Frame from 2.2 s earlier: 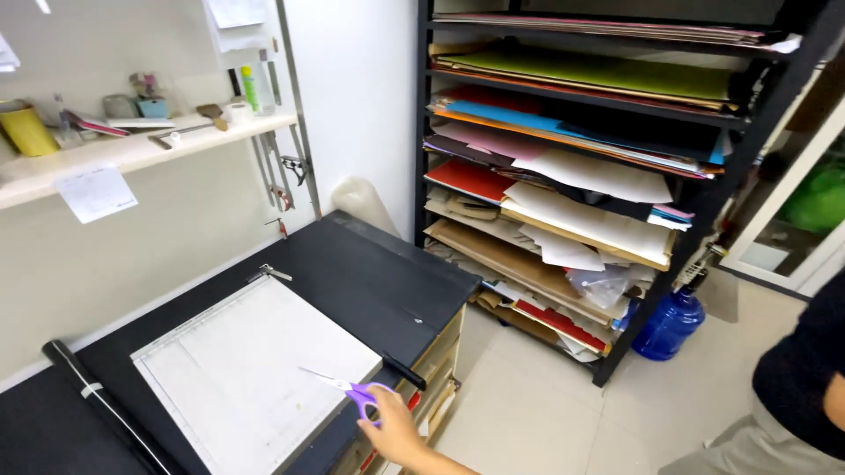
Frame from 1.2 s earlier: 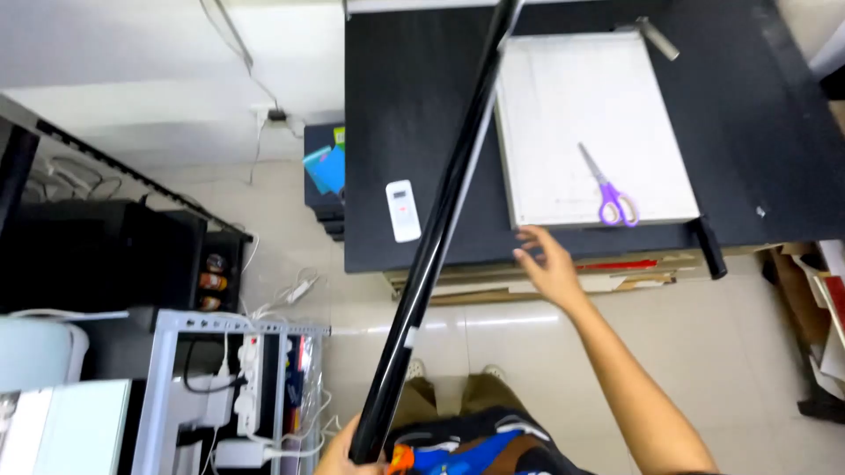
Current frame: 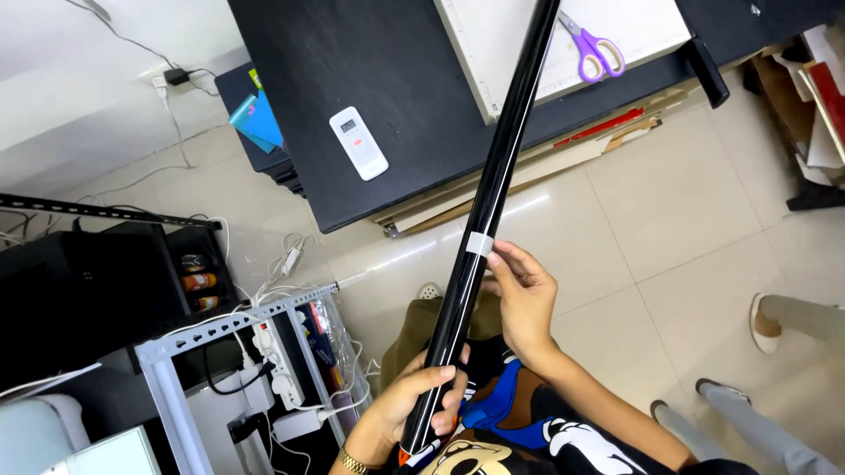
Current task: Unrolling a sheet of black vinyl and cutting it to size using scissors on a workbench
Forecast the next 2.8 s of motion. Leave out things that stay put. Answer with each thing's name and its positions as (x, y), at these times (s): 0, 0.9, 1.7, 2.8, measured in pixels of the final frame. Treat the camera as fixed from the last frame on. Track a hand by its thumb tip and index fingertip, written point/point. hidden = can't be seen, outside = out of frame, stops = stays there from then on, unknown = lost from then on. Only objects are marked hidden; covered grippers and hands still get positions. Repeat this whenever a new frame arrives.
wide piece of masking tape: (479, 244) (477, 252) (481, 258) (489, 271)
left hand: (452, 371)/(465, 361) (453, 379)/(460, 366) (455, 385)/(463, 370) (465, 403)/(456, 392)
right hand: (491, 258)/(494, 244) (512, 248)/(507, 259) (497, 255)/(493, 267) (506, 271)/(505, 287)

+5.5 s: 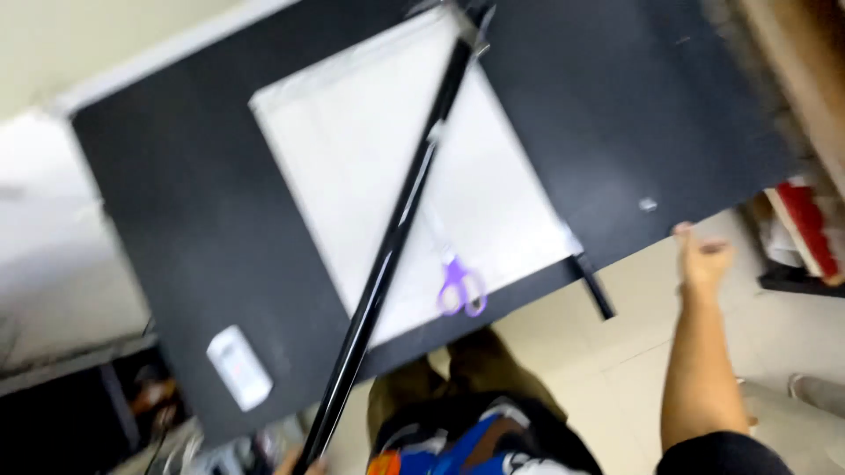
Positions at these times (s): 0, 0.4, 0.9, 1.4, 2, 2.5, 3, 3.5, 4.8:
black vinyl roll: (393, 244) (369, 331) (328, 378) (322, 384) (318, 384) (311, 389) (308, 377) (345, 341) (403, 292)
wide piece of masking tape: (437, 133) hidden hidden hidden hidden hidden hidden (444, 177) (447, 198)
thin strip of tape: hidden (340, 432) (313, 424) (321, 417) (311, 420) (305, 425) (416, 437) hidden hidden
left hand: (327, 457)/(318, 437) (337, 466)/(343, 437) (308, 450)/(321, 429) (302, 447)/(310, 416) (296, 449)/(302, 414) (289, 451)/(297, 414) (274, 452)/(291, 407) (270, 461)/(278, 443) (375, 371)/(363, 343)
right hand: (693, 220)/(710, 237) (402, 367)/(396, 358) (322, 439)/(321, 427) (321, 423)/(326, 415) (316, 418)/(309, 420) (310, 425)/(299, 430) (418, 436)/(419, 457) (542, 469)/(546, 454) (461, 213)/(455, 203)

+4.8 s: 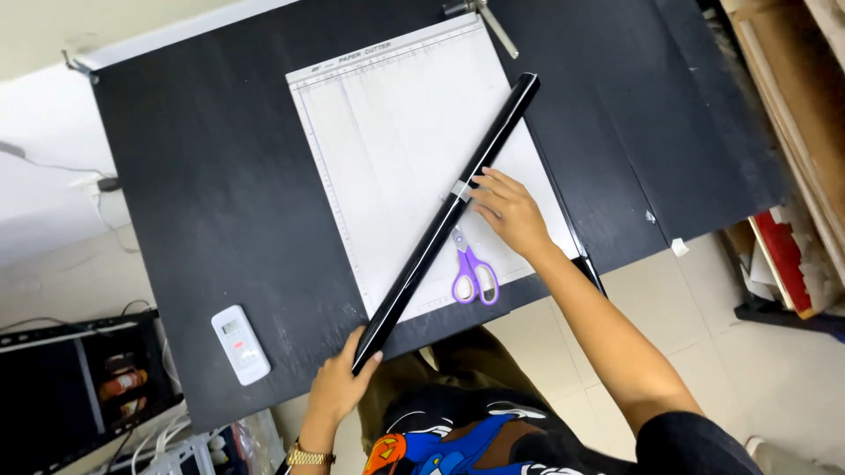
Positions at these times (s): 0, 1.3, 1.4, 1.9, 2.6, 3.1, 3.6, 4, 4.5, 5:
black vinyl roll: (409, 280) (403, 276) (402, 276) (402, 278) (405, 284) (407, 286) (407, 286) (409, 287) (415, 292) (419, 264)
wide piece of masking tape: (462, 191) (448, 181) (447, 181) (445, 183) (449, 185) (451, 187) (451, 187) (457, 187) (470, 150) (697, 229)
right hand: (474, 207)/(470, 196) (457, 193)/(457, 195) (456, 192)/(456, 196) (468, 185)/(458, 186) (463, 198)/(458, 185) (465, 190)/(464, 193) (468, 182)/(466, 186) (480, 176)/(471, 181) (490, 153)/(485, 151) (701, 239)/(694, 229)

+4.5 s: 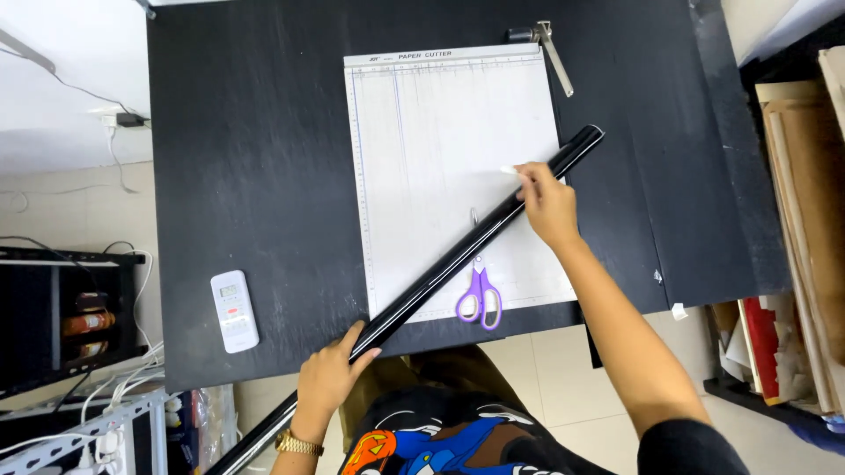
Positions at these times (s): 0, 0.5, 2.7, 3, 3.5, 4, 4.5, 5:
black vinyl roll: (417, 296) (426, 269) (386, 439) (376, 425) (413, 393) (485, 311) (524, 287) (491, 297)
wide piece of masking tape: (511, 172) (694, 300) (698, 312) stops
left hand: (377, 352)/(360, 322) (357, 348)/(360, 319) (229, 424)/(233, 408) (241, 423)/(241, 404) (259, 424)/(247, 405) (365, 400)/(360, 356) (486, 320)/(504, 309) (424, 286)/(440, 257)
right hand: (524, 178)/(519, 175) (700, 307)/(695, 297) outside outside (635, 458)/(685, 423) (594, 256)/(555, 239) (490, 313)/(491, 309) (508, 332)/(509, 326)

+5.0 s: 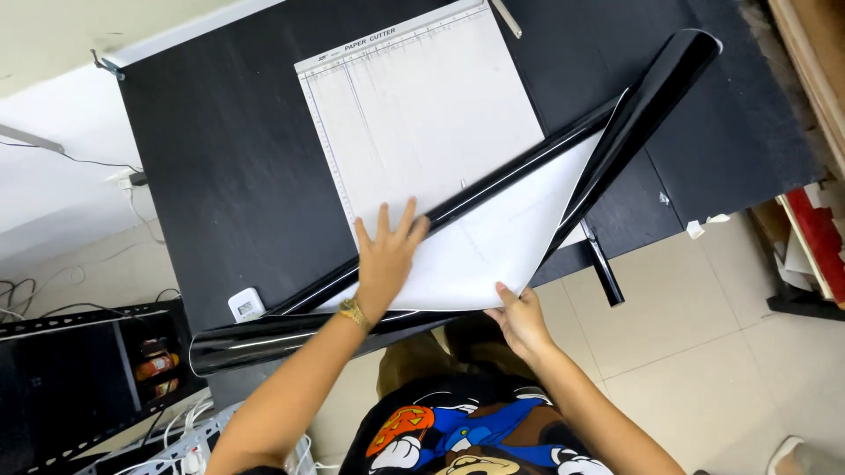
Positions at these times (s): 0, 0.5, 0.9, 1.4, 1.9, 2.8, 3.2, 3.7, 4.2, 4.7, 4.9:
black vinyl roll: (475, 251) (484, 245) (474, 240) (465, 220) (470, 205) (452, 181) (454, 172) (437, 152) (434, 141) (434, 147) (440, 147)
left hand: (409, 255)/(416, 223) (434, 231)/(398, 193) (432, 222)/(436, 216) (406, 161)/(388, 124) (414, 160)/(415, 142) (382, 106)/(378, 88) (390, 105)/(403, 95) (383, 66)/(385, 29) (375, 48)/(370, 22) (363, 69)/(376, 42) (359, 52)/(364, 28)
right hand: (498, 280)/(503, 275) (510, 290)/(515, 287) (503, 295)/(509, 290) (495, 318)/(500, 313) (494, 315)/(500, 312) (512, 334)/(513, 333) (513, 331)/(520, 324) (526, 317)/(541, 306) (522, 311)/(548, 300) (522, 303)/(581, 293) (523, 306)/(570, 291)

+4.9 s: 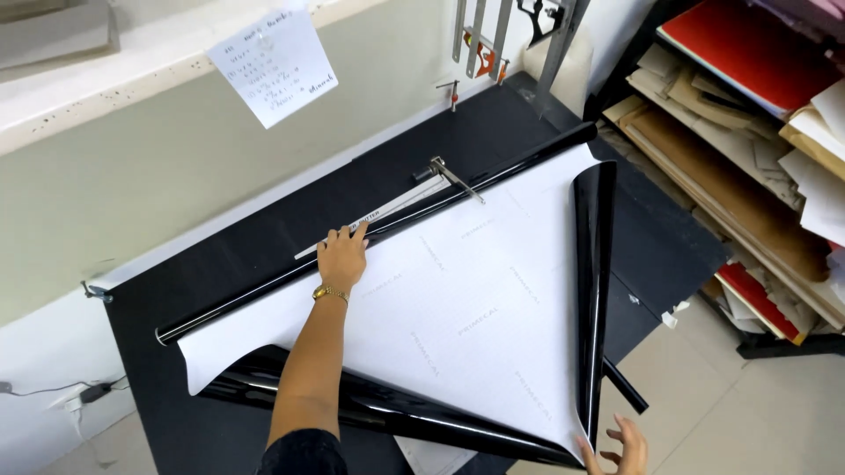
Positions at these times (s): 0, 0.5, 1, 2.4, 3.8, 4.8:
black vinyl roll: (449, 303) (423, 294) (400, 265) (379, 296) (445, 303) (456, 300)
black cash box: hidden hidden hidden hidden outside (399, 257)
left hand: (364, 242)/(365, 222) (362, 248)/(365, 242) (380, 272)/(359, 246) (74, 416)/(8, 382) outside (402, 267)/(366, 298)

